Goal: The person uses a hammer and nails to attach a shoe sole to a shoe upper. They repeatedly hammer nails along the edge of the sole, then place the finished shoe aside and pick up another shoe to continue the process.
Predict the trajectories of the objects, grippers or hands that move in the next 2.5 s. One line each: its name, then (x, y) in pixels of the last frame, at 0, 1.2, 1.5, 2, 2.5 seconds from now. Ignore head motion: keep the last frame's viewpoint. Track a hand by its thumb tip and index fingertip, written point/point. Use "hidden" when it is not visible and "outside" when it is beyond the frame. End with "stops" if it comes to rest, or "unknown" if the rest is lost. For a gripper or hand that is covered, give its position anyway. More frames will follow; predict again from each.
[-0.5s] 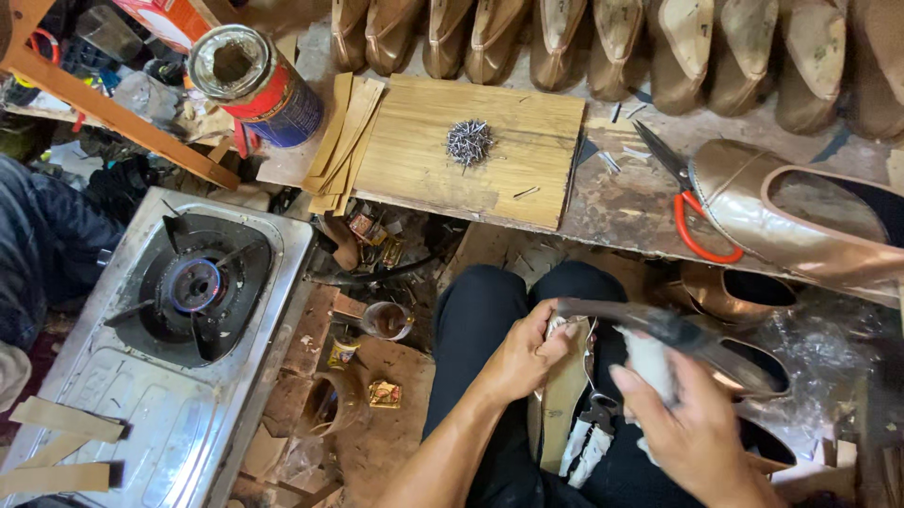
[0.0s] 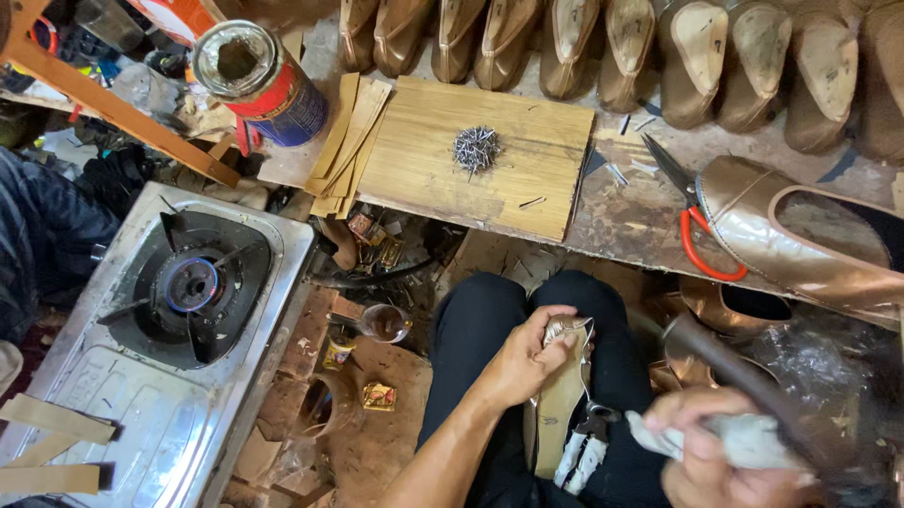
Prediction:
metal hammer with cloth-wrapped handle: (756, 402) (693, 417) (623, 348) (751, 377) (701, 342)
left hand: (571, 340)/(574, 316) (515, 286)/(580, 300) (513, 282)/(577, 294) (517, 283)/(577, 293) (523, 286)/(573, 293)
right hand: (659, 407)/(654, 393) (663, 421)/(646, 377) (608, 382)/(608, 358) (668, 402)/(658, 387) (622, 369)/(616, 351)

